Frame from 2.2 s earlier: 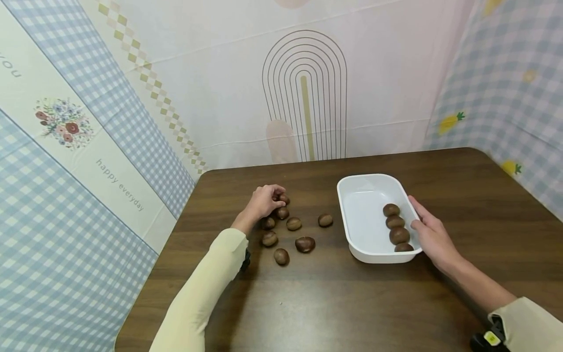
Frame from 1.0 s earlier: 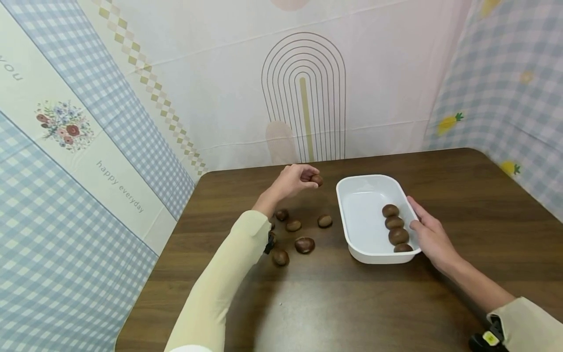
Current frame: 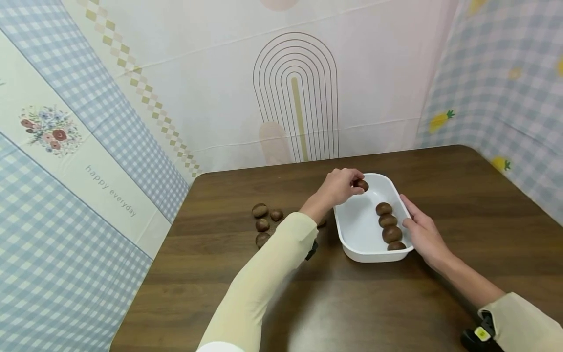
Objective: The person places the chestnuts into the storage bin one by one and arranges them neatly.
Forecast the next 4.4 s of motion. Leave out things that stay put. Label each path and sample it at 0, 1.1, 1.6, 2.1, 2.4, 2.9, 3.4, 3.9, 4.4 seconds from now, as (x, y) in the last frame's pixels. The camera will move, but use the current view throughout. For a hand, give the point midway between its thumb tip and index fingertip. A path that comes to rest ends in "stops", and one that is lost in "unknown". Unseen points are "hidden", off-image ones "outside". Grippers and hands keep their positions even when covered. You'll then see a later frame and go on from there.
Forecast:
reddish-brown chestnut: (362, 185) (375, 193) (378, 199) stops
left hand: (365, 183) (377, 193) (378, 196) (378, 192) (374, 182) (330, 165) (280, 175) (266, 196) (265, 204)

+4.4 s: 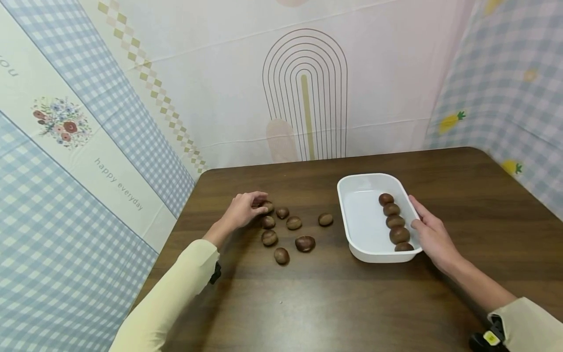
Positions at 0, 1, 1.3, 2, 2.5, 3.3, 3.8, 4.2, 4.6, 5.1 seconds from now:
large brown chestnut: (267, 207) (266, 208) (272, 202) (316, 185) (347, 188) (378, 221) (383, 239) (386, 245) stops
left hand: (270, 202) (270, 204) (275, 198) (321, 182) (350, 188) (383, 220) (387, 238) (389, 242) (391, 241) (395, 219)
right hand: (412, 206) (413, 206) (412, 206) (412, 206) (413, 206) (412, 205) (412, 206) (412, 206) (411, 204) (411, 192)

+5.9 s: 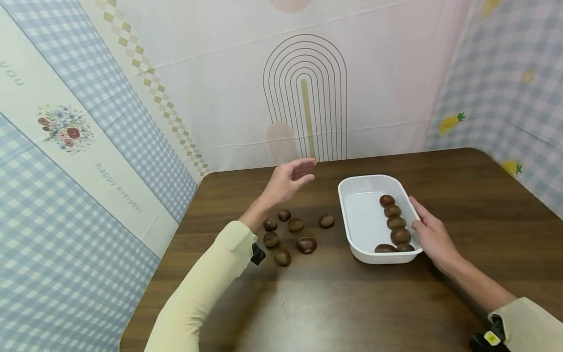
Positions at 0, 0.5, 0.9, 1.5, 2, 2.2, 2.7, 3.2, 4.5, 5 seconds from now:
light brown chestnut: (326, 221) (326, 221) (326, 221) (324, 223) (320, 219) (318, 211) (332, 200) (359, 209) (378, 248) (379, 250)
left hand: (318, 169) (312, 203) (325, 215) (329, 221) (323, 218) (321, 211) (335, 199) (363, 207) (381, 245) (381, 245)
right hand: (412, 206) (410, 222) (410, 210) (410, 210) (410, 217) stops

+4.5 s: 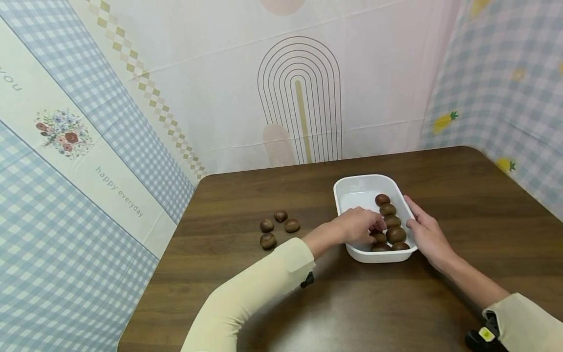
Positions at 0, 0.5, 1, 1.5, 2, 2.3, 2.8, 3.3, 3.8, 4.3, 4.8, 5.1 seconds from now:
small dark brown chestnut: (281, 216) (281, 216) (281, 216) (281, 216) (281, 216) (281, 216) (280, 215) (280, 214) (287, 205) (298, 196) (310, 190) (319, 189)
left hand: (380, 234) (381, 234) (362, 206) (313, 194) (287, 204) (284, 210) (285, 214) (285, 213) (292, 203) (303, 195) (315, 189) (324, 189)

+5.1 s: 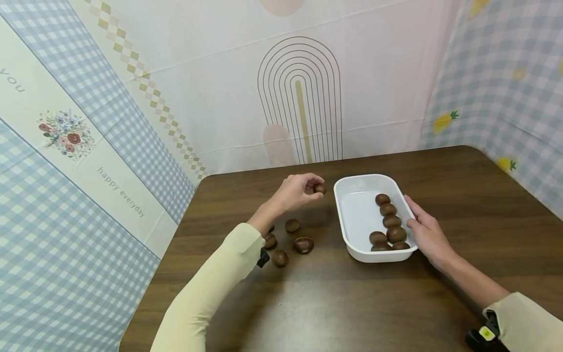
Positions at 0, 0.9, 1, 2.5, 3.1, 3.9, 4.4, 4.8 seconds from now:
small dark brown chestnut: (319, 189) (345, 198) (348, 199) (375, 221) (376, 225) stops
left hand: (325, 189) (349, 198) (352, 199) (379, 222) (380, 224) (380, 225) (383, 221) (362, 209)

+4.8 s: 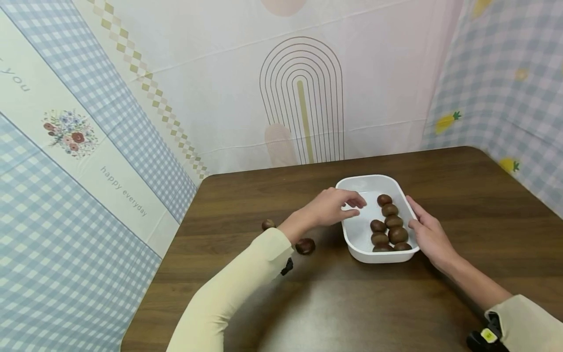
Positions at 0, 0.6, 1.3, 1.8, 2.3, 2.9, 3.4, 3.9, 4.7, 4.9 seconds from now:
round brown chestnut: (268, 225) (268, 225) (268, 225) (268, 225) (269, 225) (268, 224) (274, 210) (297, 200) (330, 192) (339, 194)
left hand: (363, 209) (314, 195) (276, 203) (275, 216) (274, 222) (273, 222) (279, 208) (301, 199) (333, 192) (343, 192)

